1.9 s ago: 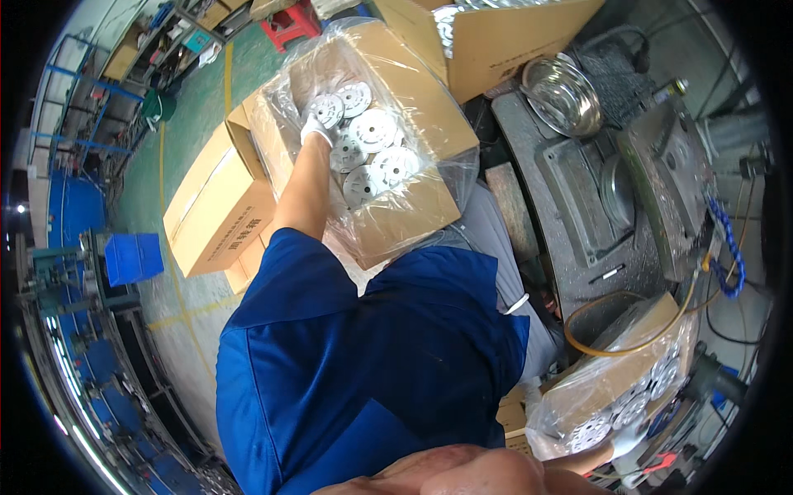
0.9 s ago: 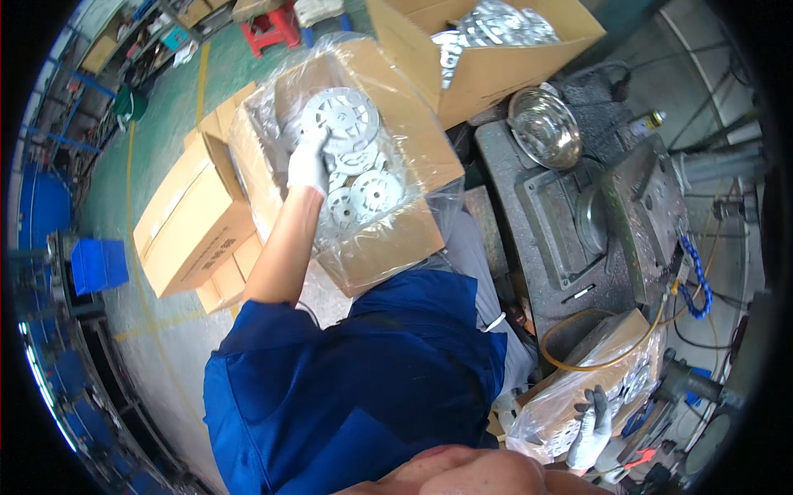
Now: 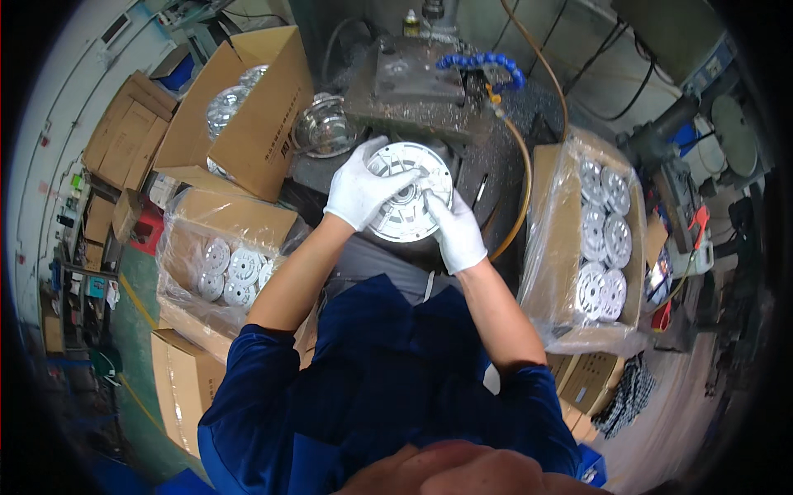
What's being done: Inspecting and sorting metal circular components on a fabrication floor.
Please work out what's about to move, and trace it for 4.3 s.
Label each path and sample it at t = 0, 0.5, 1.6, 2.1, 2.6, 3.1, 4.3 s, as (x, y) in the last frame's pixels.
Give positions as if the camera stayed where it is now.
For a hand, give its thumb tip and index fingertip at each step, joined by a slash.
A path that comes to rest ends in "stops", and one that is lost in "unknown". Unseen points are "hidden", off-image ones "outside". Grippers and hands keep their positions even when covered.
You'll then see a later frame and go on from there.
round silver metal disc: (405, 192) (396, 67) (403, 70) stops
left hand: (407, 176)/(376, 139) (401, 50)/(367, 49) (402, 52)/(368, 62) stops
right hand: (428, 199)/(422, 183) (451, 279)/(437, 276) (456, 272)/(445, 272) (462, 277)/(451, 277) (441, 270)/(428, 274) stops

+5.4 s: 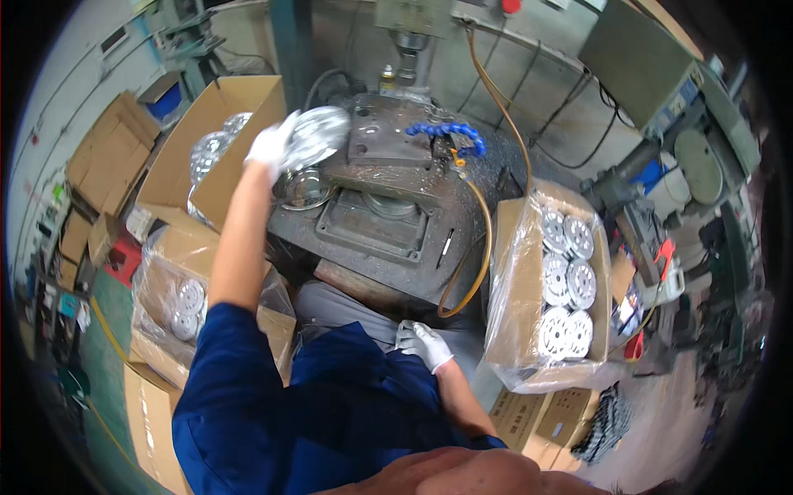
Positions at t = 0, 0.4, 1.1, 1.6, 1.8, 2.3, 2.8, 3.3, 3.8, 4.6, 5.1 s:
round silver metal disc: (312, 137) (355, 332) (580, 324) (580, 328) hidden hidden hidden hidden hidden (580, 325) (580, 325)
round silver metal disc: (191, 296) (191, 296) (191, 296) (191, 296) (191, 296) (191, 296) (191, 296) (177, 299) (186, 269) (379, 270) (368, 123)
left hand: (295, 114)/(302, 123) (367, 313)/(372, 318) (329, 265)/(338, 280) (274, 255)/(285, 264) (211, 278)/(223, 281) (208, 326)/(213, 328) (188, 322)/(191, 312) (181, 300)/(185, 303) (217, 290)/(212, 283) (383, 257)/(368, 215) (372, 110)/(344, 104)
right hand: (418, 322)/(405, 324) (397, 345)/(400, 321) (600, 332)/(610, 337) (571, 311)/(577, 302) (569, 311)/(574, 302) (483, 332)/(481, 328) (479, 333)/(478, 326) (464, 330)/(466, 323) (416, 332)/(405, 311) (407, 275)/(396, 257) (421, 332)/(413, 323)

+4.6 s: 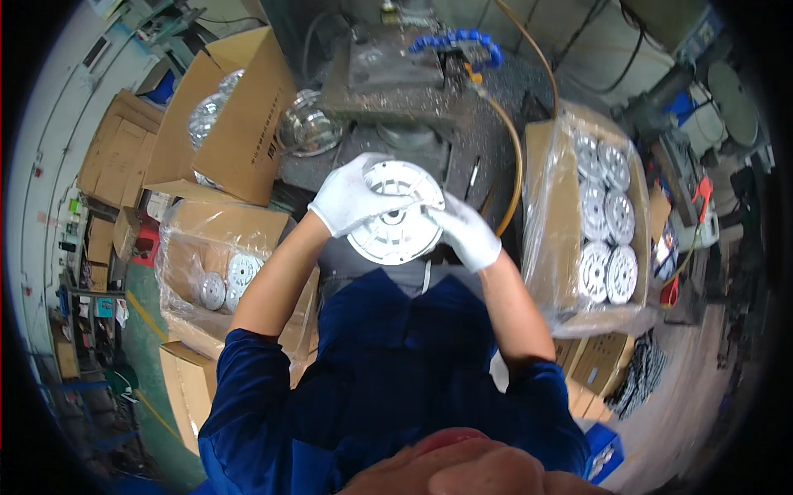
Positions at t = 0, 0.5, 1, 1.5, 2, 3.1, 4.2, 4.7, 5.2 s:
round silver metal disc: (395, 213) (371, 55) (378, 57) (377, 59) (375, 60) (380, 59) (378, 60) (364, 53) (434, 257)
left hand: (403, 198)/(383, 154) (377, 42)/(346, 42) (381, 45)/(350, 55) (383, 48)/(354, 58) (382, 48)/(351, 56) (383, 48)/(352, 58) (381, 48)/(353, 59) (343, 30)/(334, 41) (355, 226)/(366, 237)
right hand: (431, 217)/(418, 198) (452, 281)/(443, 271) (452, 273)/(446, 264) (452, 272)/(447, 262) (442, 274)/(437, 264) (431, 264)/(420, 267) (437, 262)/(426, 265) (440, 260)/(430, 264) (417, 275)/(427, 222)

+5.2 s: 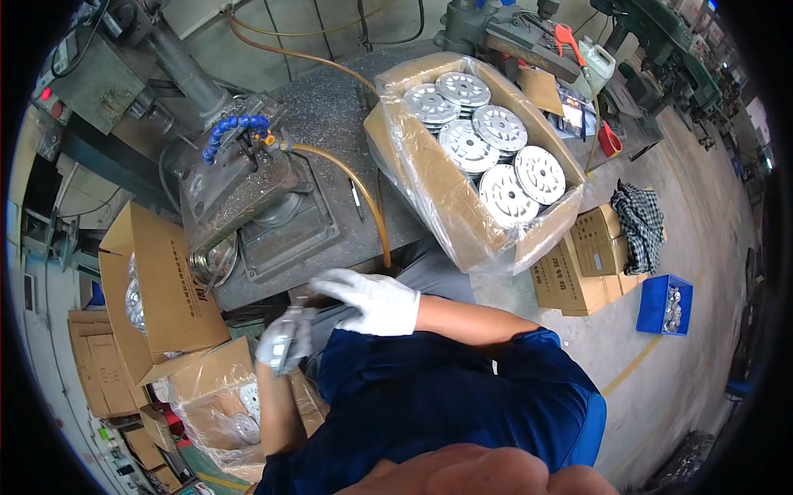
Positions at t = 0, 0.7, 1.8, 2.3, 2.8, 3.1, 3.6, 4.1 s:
round silver metal disc: (287, 337) (453, 99) (439, 94) hidden hidden hidden hidden hidden
round silver metal disc: (245, 428) (245, 428) (245, 428) (245, 428) (245, 428) (245, 428) (243, 426) (192, 394)
left hand: (286, 315)/(300, 317) (253, 311)/(276, 311) (239, 410)/(250, 407) (250, 408)/(257, 405) (259, 435)/(269, 427) (255, 434)/(258, 425) (253, 430)/(255, 428) (221, 406)/(221, 389)
right hand: (346, 324)/(318, 282) (463, 95)/(467, 102) (427, 102)/(429, 88) (443, 102)/(433, 88) (488, 84)/(483, 80) (485, 127)/(481, 123) (458, 189)/(458, 186) (348, 276)/(358, 301)

